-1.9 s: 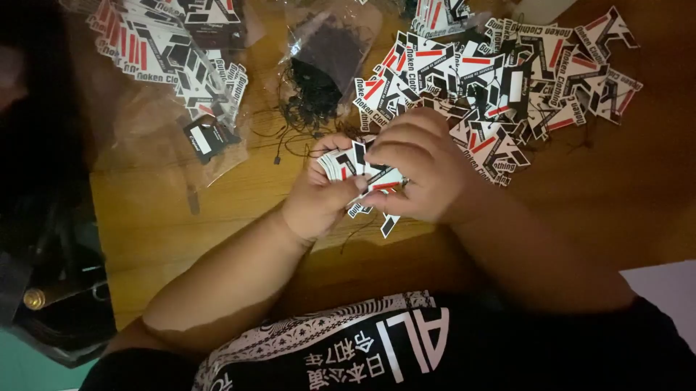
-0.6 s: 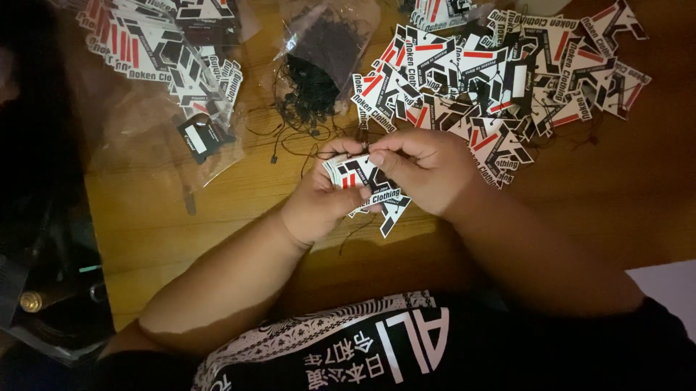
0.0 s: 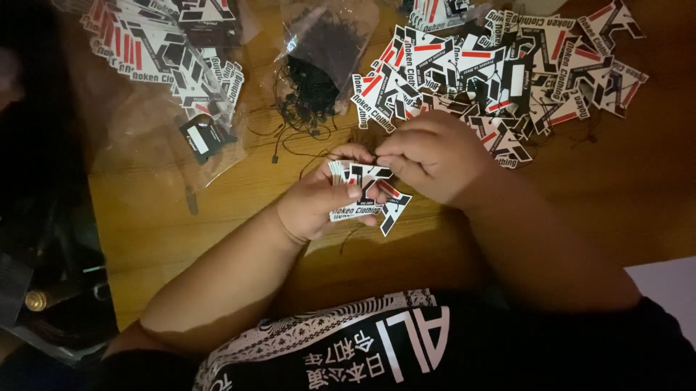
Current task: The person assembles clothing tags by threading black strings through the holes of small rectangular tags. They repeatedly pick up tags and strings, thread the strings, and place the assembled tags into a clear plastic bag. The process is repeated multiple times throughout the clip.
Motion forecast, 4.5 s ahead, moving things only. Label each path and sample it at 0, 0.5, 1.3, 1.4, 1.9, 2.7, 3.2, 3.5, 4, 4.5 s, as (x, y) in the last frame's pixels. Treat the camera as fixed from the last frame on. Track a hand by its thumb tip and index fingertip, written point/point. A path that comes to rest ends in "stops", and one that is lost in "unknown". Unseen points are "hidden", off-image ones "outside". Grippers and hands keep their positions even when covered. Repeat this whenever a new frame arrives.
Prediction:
stack of clothing tags: (357, 190) (348, 205) (334, 172) (334, 171) (335, 170) (339, 171) (341, 168) (350, 174) (364, 197) (370, 204)
white, red and black clothing tag: hidden hidden hidden hidden hidden hidden (429, 116) (395, 195) (376, 202) (373, 207)
left hand: (362, 195)/(373, 161) (325, 214)/(342, 180) (313, 162)/(328, 137) (313, 159)/(328, 136) (317, 159)/(331, 135) (325, 160)/(336, 137) (325, 159)/(337, 133) (336, 169)/(354, 137) (377, 210)/(380, 169) (371, 226)/(380, 180)
right hand: (386, 151)/(378, 157) (420, 103)/(416, 104) (433, 112)/(453, 82) (424, 136)/(454, 78) (423, 126)/(437, 82) (424, 115)/(419, 119) (446, 103)/(449, 105) (430, 143)/(432, 138) (381, 161)/(384, 164) (392, 152)/(387, 155)

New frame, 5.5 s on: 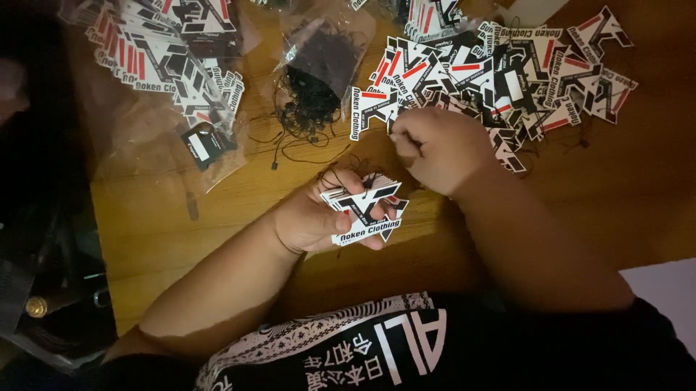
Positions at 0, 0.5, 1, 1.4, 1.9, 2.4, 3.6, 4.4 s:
stack of clothing tags: (364, 212) (349, 190) (351, 185) (354, 186) stops
cardboard tube: (535, 10) (535, 10) (535, 10) (555, 15) (663, 14) (677, 39) (586, 10) (543, 29)
white, red and black clothing tag: (367, 214) (351, 191) (353, 186) (356, 187) stops
left hand: (347, 228)/(360, 186) (337, 190)/(343, 165) (345, 181)/(346, 158) (348, 180)/(350, 160) stops
right hand: (406, 151)/(405, 149) (443, 100)/(485, 62) (520, 36)/(576, 12) (570, 32)/outside (654, 24)/outside (663, 45)/(644, 17) (613, 18)/(537, 14) (557, 36)/(525, 19)

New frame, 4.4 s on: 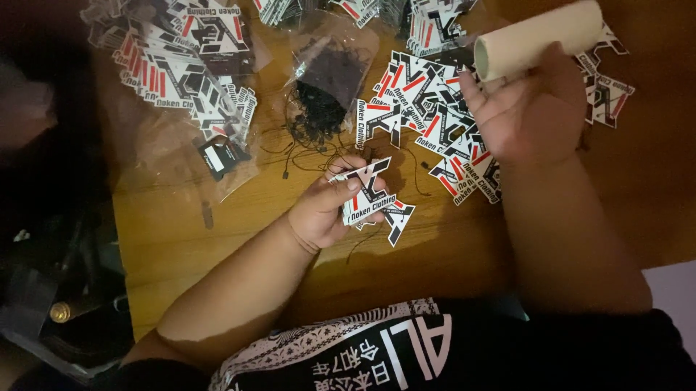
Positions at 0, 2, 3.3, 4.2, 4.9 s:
stack of clothing tags: (365, 192) (353, 176) (345, 172) (354, 201) (340, 209)
white, red and black clothing tag: (368, 193) (356, 177) (347, 173) hidden hidden
white, red and black clothing tag: hidden hidden (411, 136) (359, 201) (341, 210)
left hand: (358, 187)/(361, 168) (347, 165)/(360, 157) (342, 170)/(338, 145) (363, 199)/(371, 169) (303, 211)/(327, 180)
right hand: (552, 47)/(522, 32) (477, 74)/(480, 66) (444, 121)/(446, 115) (382, 169)/(375, 169) (392, 156)/(393, 155)

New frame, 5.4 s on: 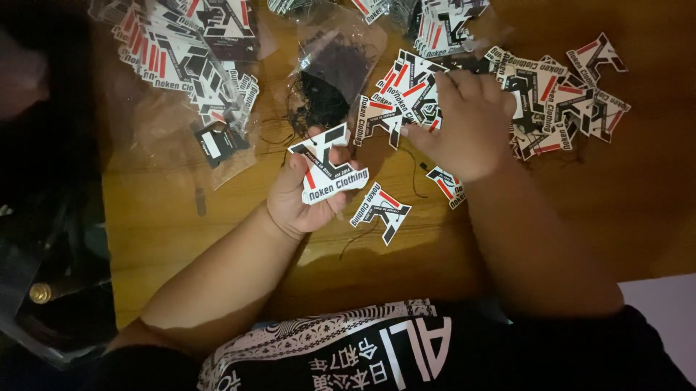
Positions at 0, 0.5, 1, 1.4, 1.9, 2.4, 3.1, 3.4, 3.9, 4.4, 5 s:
stack of clothing tags: (329, 166) (332, 168) (341, 167) (358, 194) (363, 204) (359, 190) (353, 182) (359, 188) (365, 201) (374, 225) (366, 213)
white, red and black clothing tag: hidden (422, 118) (436, 145) (379, 196) (371, 207) (363, 190) (355, 182) hidden hidden hidden hidden
left hand: (299, 159)/(315, 137) (305, 157)/(323, 137) (323, 156)/(337, 138) (368, 206)/(372, 168) (373, 208)/(386, 170) (362, 190)/(372, 161) (341, 185)/(358, 160) (374, 187)/(388, 139) (368, 196)/(381, 142) (364, 237)/(408, 176) (377, 212)/(386, 184)
right hand: (409, 130)/(440, 75) (437, 100)/(443, 96) (454, 116)/(456, 116) (371, 178)/(367, 167) (362, 185)/(356, 163) (404, 175)/(402, 169) (417, 135)/(420, 77) (373, 233)/(349, 143) (372, 214)/(342, 169) (382, 241)/(349, 185) (381, 242)/(384, 208)

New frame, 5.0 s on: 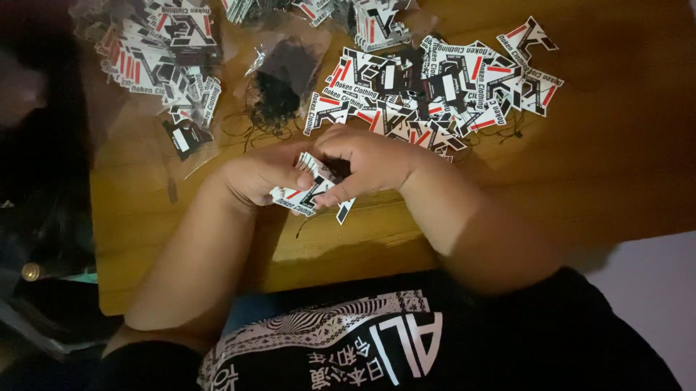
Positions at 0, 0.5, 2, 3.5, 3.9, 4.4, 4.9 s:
stack of clothing tags: (307, 185) (335, 112) (382, 54) (315, 137) (315, 143) (303, 144) (299, 147)
clear plastic bag of strung tags: (254, 11) (254, 11) (281, 73) (302, 155) (302, 156) (291, 155) (291, 161)
left hand: (314, 182)/(334, 163) (299, 70)/(297, 74) (266, 105)/(253, 67) (285, 152)/(283, 138) (284, 147)/(287, 139) (280, 175)/(280, 124) (287, 195)/(284, 118)
right hand: (315, 207)/(321, 179) (343, 131)/(337, 100) (385, 80)/(386, 55) (335, 139)/(321, 126) (326, 139)/(317, 135) (320, 142)/(313, 145) (324, 143)/(309, 146)

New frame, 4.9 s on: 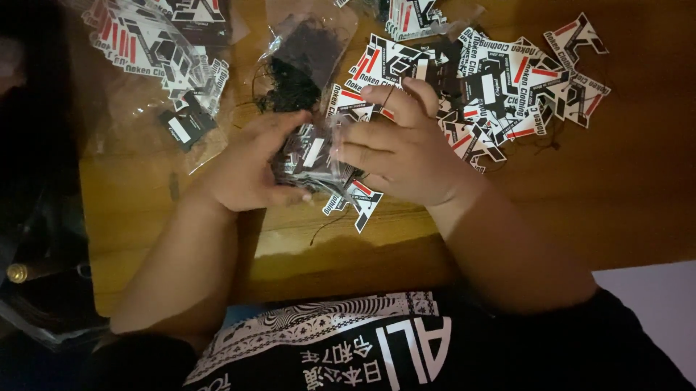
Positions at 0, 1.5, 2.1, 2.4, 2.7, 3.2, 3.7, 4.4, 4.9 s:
stack of clothing tags: (324, 150) (356, 145) (341, 137) (347, 134) (344, 138) (344, 142) (337, 132) (338, 148) (338, 190)
clear plastic bag of strung tags: (309, 161) (346, 156) (331, 148) (338, 145) (337, 148) (335, 152) (317, 137) (320, 145) (324, 178)
left hand: (304, 198)/(304, 113) (345, 154)/(346, 145) (335, 183)/(307, 98) (357, 170)/(329, 101) (362, 167)/(330, 100) (369, 178)/(338, 129) (330, 148)/(329, 144) (280, 138)/(285, 144) (281, 143)/(290, 146)
right hand: (351, 147)/(335, 150) (343, 158)/(348, 159) (350, 143)/(366, 118) (353, 136)/(374, 122) (344, 143)/(353, 125) (350, 139)/(355, 132) (341, 150)/(342, 125) (334, 219)/(329, 138) (328, 234)/(330, 166)

